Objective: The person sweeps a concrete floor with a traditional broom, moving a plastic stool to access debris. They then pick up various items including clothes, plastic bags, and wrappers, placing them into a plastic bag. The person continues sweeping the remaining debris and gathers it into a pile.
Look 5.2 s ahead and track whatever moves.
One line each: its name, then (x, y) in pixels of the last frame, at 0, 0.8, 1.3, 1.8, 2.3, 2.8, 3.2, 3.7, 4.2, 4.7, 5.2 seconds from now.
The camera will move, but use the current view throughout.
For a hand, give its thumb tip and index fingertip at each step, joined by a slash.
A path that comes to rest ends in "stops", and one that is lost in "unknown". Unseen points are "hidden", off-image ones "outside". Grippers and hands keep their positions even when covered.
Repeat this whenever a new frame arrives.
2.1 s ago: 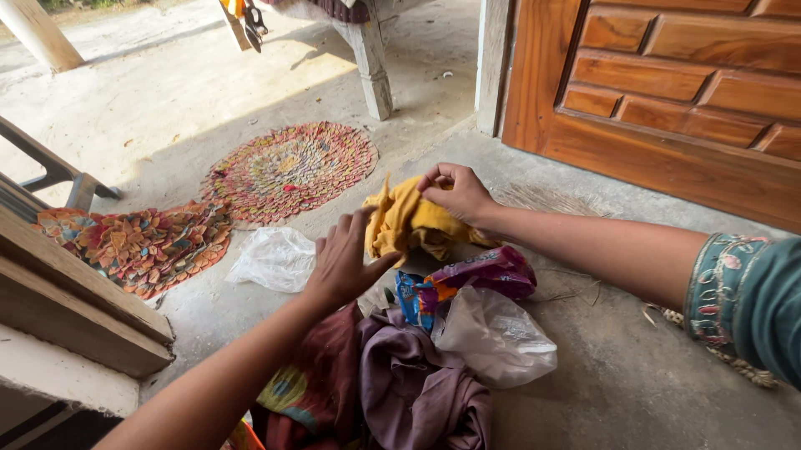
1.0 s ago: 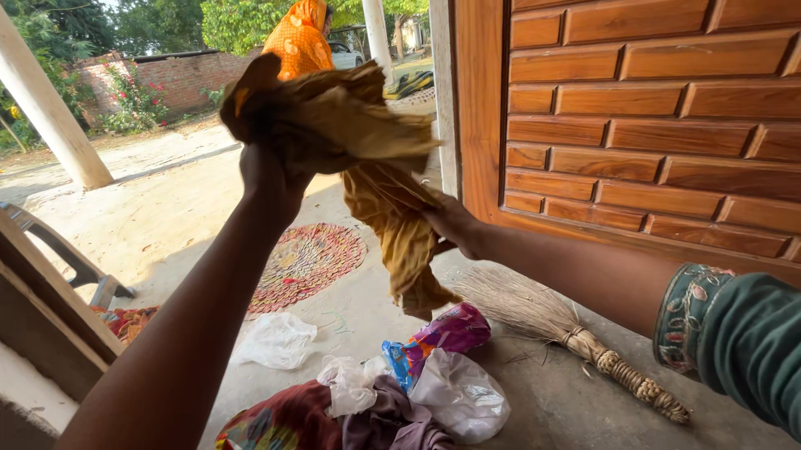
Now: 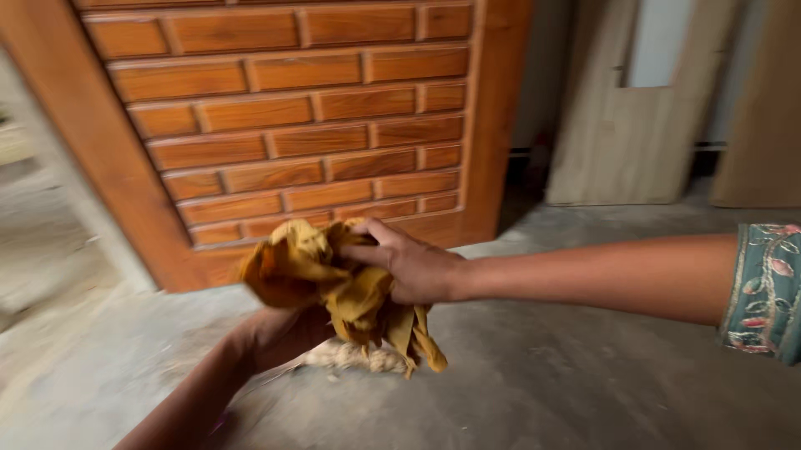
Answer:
mustard yellow cloth: (344, 285) (554, 201) (554, 201) hidden hidden hidden hidden hidden hidden hidden hidden
left hand: (327, 287)/(358, 276) (373, 341)/(381, 340) (211, 432)/(227, 413) outside outside outside outside outside outside outside outside
right hand: (393, 288)/(340, 254) (608, 191)/(599, 188) (332, 314)/(331, 312) outside outside outside outside outside outside outside outside

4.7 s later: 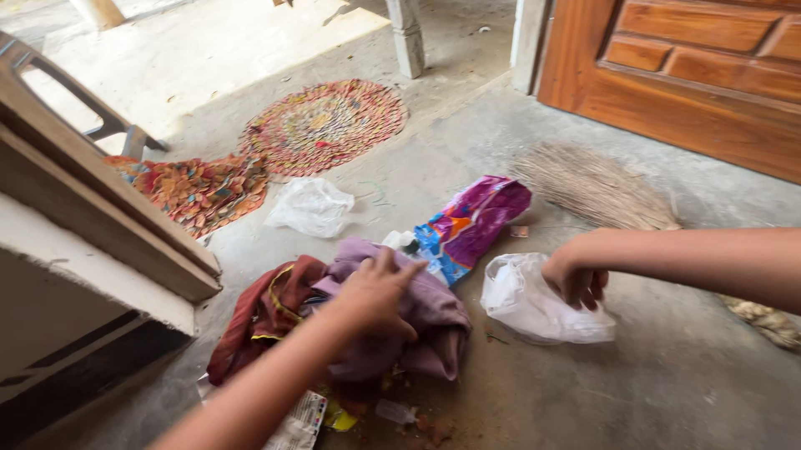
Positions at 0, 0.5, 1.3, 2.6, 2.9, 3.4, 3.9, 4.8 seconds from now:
mauve cloth: (407, 319) (313, 310) (264, 321) (339, 322) (341, 319) (367, 342) (392, 336) (392, 336)
translucent plastic bag: (544, 300) (535, 300) (535, 300) (564, 318) (565, 316) (509, 322) (517, 323) (531, 373)
purple and blue detergent packet: (469, 228) (469, 228) (492, 210) (467, 285) stops
small blue and white carton: hidden hidden (295, 322) (413, 374) (407, 371) (411, 379) (415, 391) hidden
left hand: (406, 340)/(421, 263) (277, 293)/(251, 277) (263, 348)/(269, 308) (430, 369)/(385, 323) (428, 360)/(385, 321) (445, 330)/(432, 298) (491, 349)/(504, 338) (474, 367)/(460, 363)
right hand: (577, 304)/(576, 305) (451, 252)/(416, 202) (476, 223)/(442, 208) (552, 317)/(565, 307) (556, 304)/(549, 301) (576, 357)/(555, 342) (563, 358)/(542, 345) (558, 351)/(528, 326)

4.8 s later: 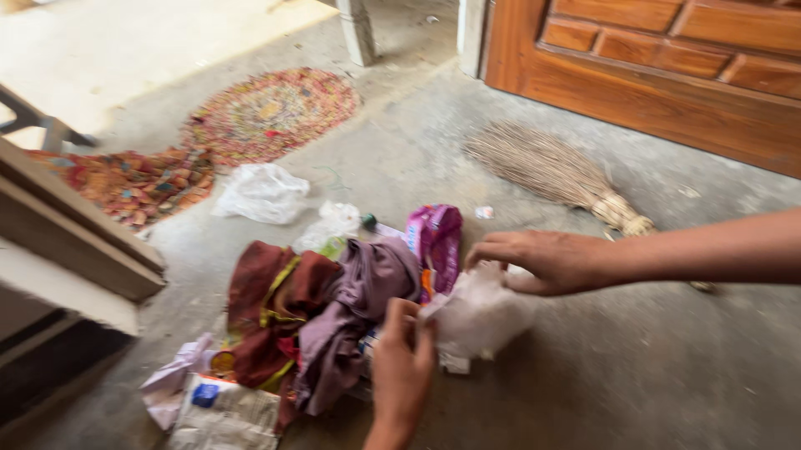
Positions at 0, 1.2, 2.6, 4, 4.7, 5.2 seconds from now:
mauve cloth: (354, 312) (354, 312) (354, 312) (337, 219) (122, 122) (191, 254)
maroon cloth with yellow trim: (273, 310) (273, 310) (273, 310) (296, 213) outside (107, 254)
translucent plastic bag: (478, 312) outside stops
translucent plastic bag: (263, 194) (263, 194) (487, 243) (569, 273) stops
left hand: (428, 317)/(416, 316) (138, 355)/(80, 340) (461, 241)/(472, 238) (319, 224)/(284, 178) (73, 83)/outside (210, 275)/(164, 236)
right hand: (502, 292)/(475, 273) (275, 223)/(261, 199) (568, 233)/(568, 228) (349, 179)/(343, 163) (300, 252)/(293, 248) (254, 229)/(221, 236)

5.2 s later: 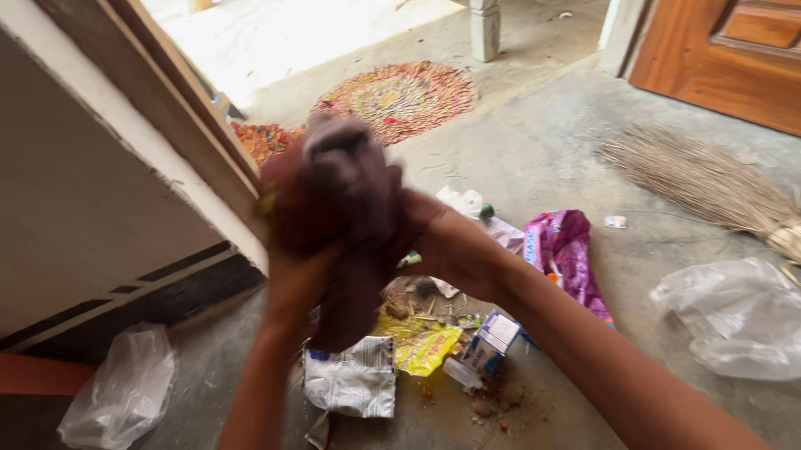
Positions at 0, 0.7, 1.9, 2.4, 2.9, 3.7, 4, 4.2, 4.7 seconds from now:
mauve cloth: (357, 212) outside (190, 436) stops
maroon cloth with yellow trim: (298, 200) outside outside stops
clear bottle with green label: (441, 236) (441, 236) (441, 236) (441, 236) (441, 236) (437, 235) (414, 260) (403, 272) (323, 240)
dark pen: hidden (368, 313) (169, 295) hidden hidden hidden hidden hidden hidden
left hand: (349, 239)/(314, 197) outside (195, 300)/(210, 291) unknown
right hand: (404, 200)/(368, 203) (385, 302)/(380, 299) (366, 336)/(365, 330) (297, 349)/(281, 299) (355, 302)/(341, 262) (465, 270)/(467, 223) (443, 277)/(437, 233) (425, 268)/(418, 228) (471, 190)/(488, 175)

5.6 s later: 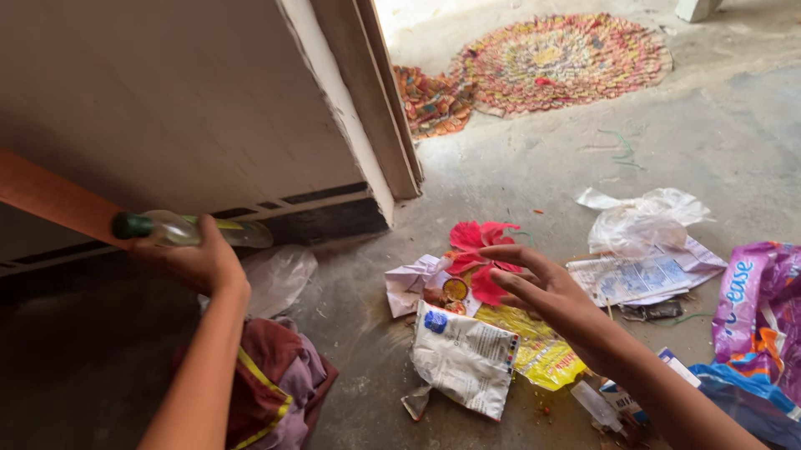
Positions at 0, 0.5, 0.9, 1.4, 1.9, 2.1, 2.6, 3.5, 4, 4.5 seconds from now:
purple and blue detergent packet: (757, 331) (757, 331) (757, 331) (731, 333) (670, 316) (682, 287) (691, 293) stops
clear bottle with green label: (194, 231) (266, 219) (303, 246) (391, 311) stops
silver wrapper with blue logo: (463, 360) (463, 360) (463, 360) (499, 382) (542, 403) (538, 365) (548, 363) (626, 391) stops
crumpled pale lilac paper: (419, 284) (419, 284) (419, 284) (499, 281) (553, 291) (553, 291) (553, 291) outside outside (650, 360)
red hibiscus flower: (484, 256) (484, 256) (484, 256) (529, 256) (552, 251) stops
left hand: (203, 211)/(142, 224) (292, 225)/(218, 226) (306, 239)/(236, 248) (488, 358)/(463, 272) (506, 369)/(507, 296) (506, 341)/(510, 283) (532, 339)/(529, 288) (747, 380)/(742, 355) (781, 378)/(781, 386) (608, 326)/(601, 341)
right hand: (496, 274)/(481, 257) (487, 283)/(476, 267) (552, 300)/(552, 269) (685, 436)/(722, 333) (697, 380)/(676, 329) (748, 348)/(706, 302) (614, 326)/(635, 253) outside outside outside

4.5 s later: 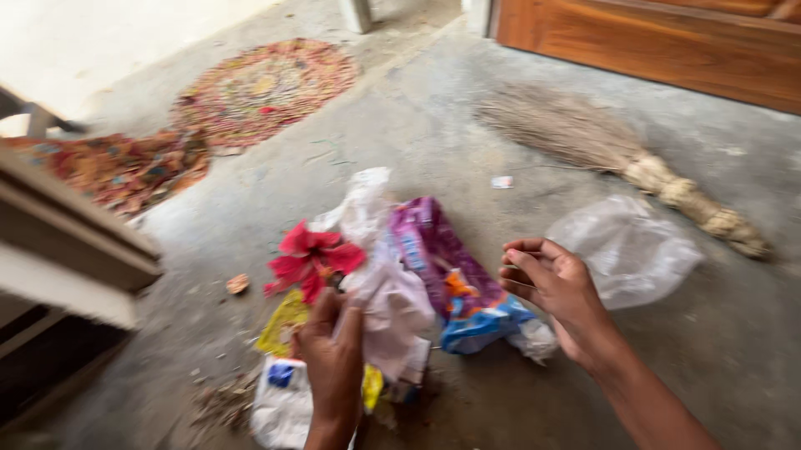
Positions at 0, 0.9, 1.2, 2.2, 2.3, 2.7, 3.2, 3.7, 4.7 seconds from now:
translucent plastic bag: (622, 250) (622, 250) (622, 250) (622, 250) (622, 250) (622, 250) (622, 250) (622, 250) (591, 232)
purple and blue detergent packet: (448, 275) (442, 273) (421, 284) (335, 312) (337, 310) (339, 326) (328, 264) (396, 285) (398, 249)
silver wrapper with blue logo: (284, 402) (352, 387) (392, 354) hidden hidden hidden hidden hidden hidden
red hibiscus flower: (313, 260) (313, 260) (313, 260) (313, 260) (313, 260) (313, 260) (348, 252) (406, 251) (404, 217)
small crumpled white plastic: (360, 206) (360, 206) (360, 206) (363, 179) (359, 221) (380, 238) (383, 251) (426, 285) hidden
white paper with blue print: (376, 254) (376, 254) (376, 254) (376, 254) (374, 255) (390, 282) (394, 281) (425, 297) (455, 243)
yellow wrapper: (290, 328) (290, 328) (290, 328) (288, 298) (288, 296) (287, 286) hidden hidden hidden
small blue and white carton: hidden (405, 371) (423, 380) hidden hidden hidden hidden hidden hidden
left hand: (350, 306)/(351, 322) (370, 392)/(347, 357) (443, 401)/(409, 316) (320, 363)/(295, 306) (322, 356)/(305, 305) (309, 330)/(302, 300) (340, 284)/(321, 254) (404, 305)/(377, 240) (432, 260)/(417, 238)
right hand: (511, 260)/(507, 253) (409, 369)/(419, 292) (417, 358)/(419, 331) (369, 203)/(369, 174) (374, 230)/(367, 196) (400, 240)/(401, 214) (395, 277)/(394, 233) (402, 274)/(407, 241) (619, 274)/(628, 262)

